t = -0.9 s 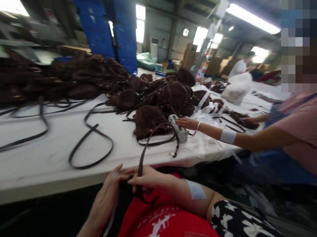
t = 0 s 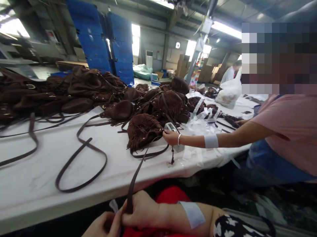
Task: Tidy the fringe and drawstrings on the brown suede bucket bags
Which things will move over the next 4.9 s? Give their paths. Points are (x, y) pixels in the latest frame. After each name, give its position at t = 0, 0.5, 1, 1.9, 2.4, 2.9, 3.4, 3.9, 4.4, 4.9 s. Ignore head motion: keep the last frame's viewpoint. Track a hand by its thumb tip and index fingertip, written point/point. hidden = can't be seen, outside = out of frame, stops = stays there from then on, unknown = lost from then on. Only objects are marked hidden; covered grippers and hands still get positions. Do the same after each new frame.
clear plastic strap sleeve: (114, 207) hidden hidden (118, 210) (118, 212) (117, 220) (122, 216) (120, 204) (116, 221) (113, 235)
brown fringed suede bag with strap: (144, 132) (147, 132) (146, 132) (139, 137) (141, 134) (143, 133) (140, 134) (133, 135) (131, 141) (130, 143)
right hand: (121, 221)/(121, 224) (123, 221)/(121, 221) (122, 212)/(125, 216) (121, 198)/(127, 204) (126, 194)/(121, 201) (120, 219)/(123, 218) (123, 218)/(125, 217) (123, 194)/(127, 203) (129, 180)/(131, 197) (138, 152)/(136, 167)

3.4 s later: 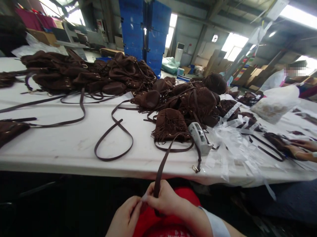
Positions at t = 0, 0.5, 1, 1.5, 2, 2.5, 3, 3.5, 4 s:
clear plastic strap sleeve: (145, 198) (144, 186) (141, 201) (140, 214) (151, 219) (146, 205) (142, 202) (144, 205) (147, 216)
brown fringed suede bag with strap: (171, 126) (167, 125) (167, 130) (170, 133) (175, 129) (171, 130) (172, 132) (170, 130) (169, 134)
left hand: (144, 202)/(145, 211) (143, 194)/(147, 195) (144, 201)/(142, 212) (146, 215)/(135, 227) (157, 217)/(151, 228) (149, 205)/(144, 214) (147, 206)/(147, 208) (151, 207)/(152, 211) (150, 216)/(148, 224)
right hand: (145, 200)/(147, 200) (148, 178)/(150, 188) (159, 168)/(157, 184) (178, 144)/(171, 159) (143, 189)/(144, 189) (166, 168)/(162, 181) (174, 166)/(168, 175) (144, 207)/(151, 210) (152, 198)/(158, 203)

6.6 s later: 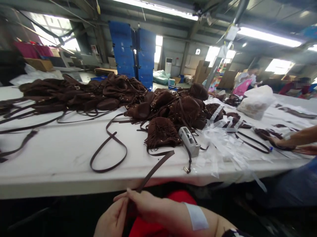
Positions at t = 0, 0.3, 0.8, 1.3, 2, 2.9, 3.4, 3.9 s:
clear plastic strap sleeve: hidden (126, 214) (121, 214) (131, 211) (129, 207) (135, 193) (137, 187) (123, 218)
brown fringed suede bag with strap: (162, 132) (162, 133) (161, 136) (159, 137) (160, 136) (161, 137) (159, 141) (157, 142)
left hand: (128, 204)/(130, 209) (126, 209)/(129, 214) (122, 211)/(126, 217) (131, 215)/(133, 215) (130, 213)/(129, 219) (136, 199)/(134, 207) (138, 190)/(136, 197) (137, 185)/(141, 185)
right hand: (132, 180)/(125, 192) (135, 176)/(129, 188) (140, 170)/(131, 180) (155, 156)/(147, 165) (151, 160)/(141, 169) (144, 164)/(137, 173) (144, 161)/(143, 168) (128, 202)/(125, 214)

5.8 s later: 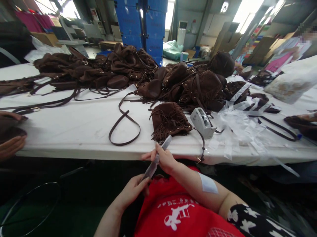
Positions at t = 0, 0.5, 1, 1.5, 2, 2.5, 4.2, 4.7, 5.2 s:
clear plastic strap sleeve: (150, 171) (136, 194) (128, 198) (100, 202) (118, 169) (124, 155) outside (75, 231) outside
brown fringed suede bag with strap: (169, 120) (170, 121) (169, 122) (166, 126) (163, 128) (164, 126) (171, 120) (171, 120) (168, 121)
left hand: (153, 177)/(153, 184) (139, 200)/(141, 213) (128, 210)/(133, 224) (97, 227)/outside (102, 211)/(105, 222) (119, 184)/(124, 188) unknown
right hand: (156, 144)/(152, 162) (136, 166)/(132, 187) (136, 164)/(128, 178) (122, 140)/(117, 145) (133, 125)/(124, 132) (125, 150)/(127, 168) (149, 168)/(148, 175) (159, 160)/(158, 164) (160, 176)/(158, 172)

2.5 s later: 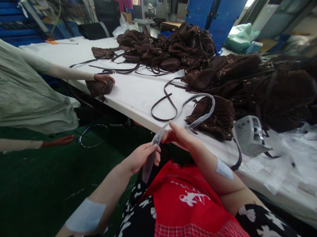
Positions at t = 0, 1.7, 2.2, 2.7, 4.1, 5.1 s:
clear plastic strap sleeve: (166, 126) (122, 165) (122, 158) (117, 168) (151, 156) (152, 154)
right hand: (168, 122)/(164, 137) (178, 148)/(175, 153) (189, 146)/(185, 149) (193, 158)/(189, 154) (190, 146)/(188, 151) (182, 159)/(181, 155)

